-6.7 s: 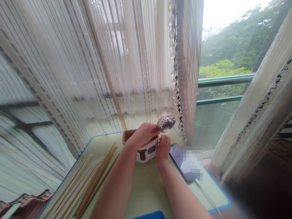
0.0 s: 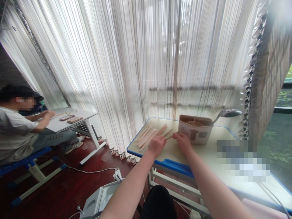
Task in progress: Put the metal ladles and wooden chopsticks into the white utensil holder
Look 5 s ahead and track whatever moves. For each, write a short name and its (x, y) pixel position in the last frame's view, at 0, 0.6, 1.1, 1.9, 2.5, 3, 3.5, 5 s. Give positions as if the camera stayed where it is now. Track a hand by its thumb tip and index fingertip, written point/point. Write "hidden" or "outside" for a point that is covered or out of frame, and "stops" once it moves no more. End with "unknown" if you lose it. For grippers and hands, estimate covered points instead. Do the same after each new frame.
wooden chopstick: (164, 136) (165, 136) (172, 113) (215, 94) (218, 92) (208, 96) (201, 100) (198, 111)
left hand: (166, 142)/(167, 141) (165, 139)/(166, 138) (167, 122)/(169, 123) (204, 111)/(203, 113) (206, 110)/(206, 110) (206, 109)/(205, 110) (201, 110)/(199, 111) (200, 114)/(198, 117)
right hand: (175, 133)/(173, 135) (176, 131)/(175, 128) (173, 108)/(172, 109) (216, 89)/(217, 87) (218, 89)/(218, 86) (207, 94)/(207, 93) (202, 97)/(201, 97) (199, 102)/(196, 100)

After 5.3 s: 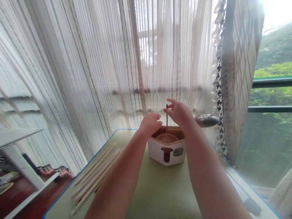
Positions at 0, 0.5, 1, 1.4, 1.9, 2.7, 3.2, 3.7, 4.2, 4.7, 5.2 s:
wooden chopstick: (167, 122) (186, 123) stops
wooden chopstick: hidden hidden (121, 159) (123, 161) (128, 146) (141, 143) (130, 141) (135, 128) (185, 96) (184, 106) (179, 107)
left hand: (159, 121)/(162, 118) (125, 148)/(125, 148) (124, 165)/(123, 163) (118, 163)/(123, 162) (121, 156)/(124, 153) (131, 161)/(135, 158) (127, 159)/(131, 158) (131, 150)/(134, 146) (176, 116)/(177, 118) (172, 122)/(174, 123) (173, 122)/(174, 122)
right hand: (166, 108)/(167, 98) (127, 135)/(127, 123) (135, 150)/(135, 146) (135, 151)/(134, 148) (134, 146)/(134, 144) (139, 142)/(139, 140) (125, 136)/(126, 137) (130, 125)/(131, 125) (190, 91)/(186, 87) (183, 101)/(189, 90) (183, 98)/(187, 91)

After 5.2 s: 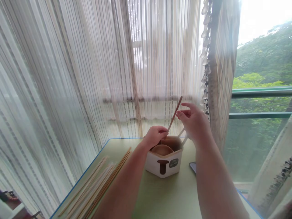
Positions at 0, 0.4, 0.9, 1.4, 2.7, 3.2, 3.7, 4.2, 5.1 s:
wooden chopstick: (173, 119) (167, 120) (164, 123) (166, 127) (177, 134) stops
wooden chopstick: hidden hidden hidden hidden hidden (108, 180) (109, 182) (119, 171) (121, 174)
left hand: (169, 133)/(169, 132) (167, 136)/(168, 135) (166, 132)/(168, 132) (166, 135)/(167, 135) (157, 134)/(157, 132) (104, 200)/(106, 193) (105, 197)/(109, 193) (99, 196)/(106, 189) (104, 199)/(110, 189)
right hand: (178, 112)/(181, 105) (171, 115)/(171, 111) (166, 120)/(165, 121) (166, 121)/(166, 124) (179, 114)/(172, 111) (115, 163)/(113, 158) (134, 168)/(134, 168) (131, 171)/(131, 172) (125, 174)/(124, 170)

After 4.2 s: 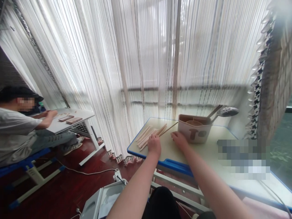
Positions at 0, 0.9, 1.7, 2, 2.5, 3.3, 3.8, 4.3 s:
wooden chopstick: (165, 131) (168, 131) (172, 132) (171, 128) (167, 117) (219, 95) (215, 99) (215, 103)
left hand: (155, 139)/(157, 139) (160, 139)/(162, 137) (164, 141)/(165, 140) (163, 140)/(164, 140) (164, 130)/(165, 130) (209, 108)/(209, 109) (211, 112)/(209, 115) (212, 113)/(212, 115)
right hand: (172, 134)/(171, 136) (171, 131)/(169, 131) (174, 131)/(171, 130) (169, 129)/(167, 129) (168, 118)/(166, 119) (220, 96)/(217, 97) (216, 100)/(215, 101) (220, 99)/(218, 101)

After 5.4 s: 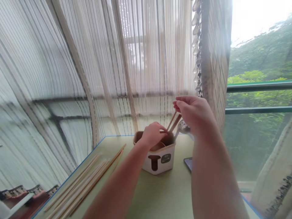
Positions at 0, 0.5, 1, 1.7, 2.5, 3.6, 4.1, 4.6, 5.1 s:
wooden chopstick: (171, 122) (169, 123) (167, 123) (176, 126) stops
wooden chopstick: (117, 163) (117, 163) (117, 163) (108, 173) (97, 184) (141, 165) (174, 161) (166, 165) (146, 163)
white and brown utensil holder: (156, 154) (156, 154) (156, 154) (156, 154) (156, 154) (156, 154) (156, 154) (144, 158) (140, 161)
left hand: (168, 133)/(166, 132) (165, 129)/(165, 130) (163, 129)/(164, 130) (164, 129)/(166, 121) (99, 185)/(106, 181) (123, 183)/(126, 177) (127, 143)/(136, 141) (114, 148)/(125, 152) (112, 151)/(119, 149)
right hand: (179, 101)/(175, 99) (169, 100)/(165, 100) (163, 99)/(160, 99) (172, 99)/(168, 98) (130, 180)/(131, 173) (139, 171)/(138, 168) (176, 162)/(170, 156) (170, 159)/(166, 158) (149, 166)/(144, 162)

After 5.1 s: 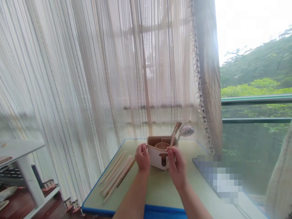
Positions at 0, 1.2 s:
wooden chopstick: (171, 148) (175, 117)
white and brown utensil holder: (161, 153) (166, 149)
left hand: (143, 145)/(146, 145) (170, 130)/(173, 130)
right hand: (173, 149)/(169, 148) (176, 115)/(174, 118)

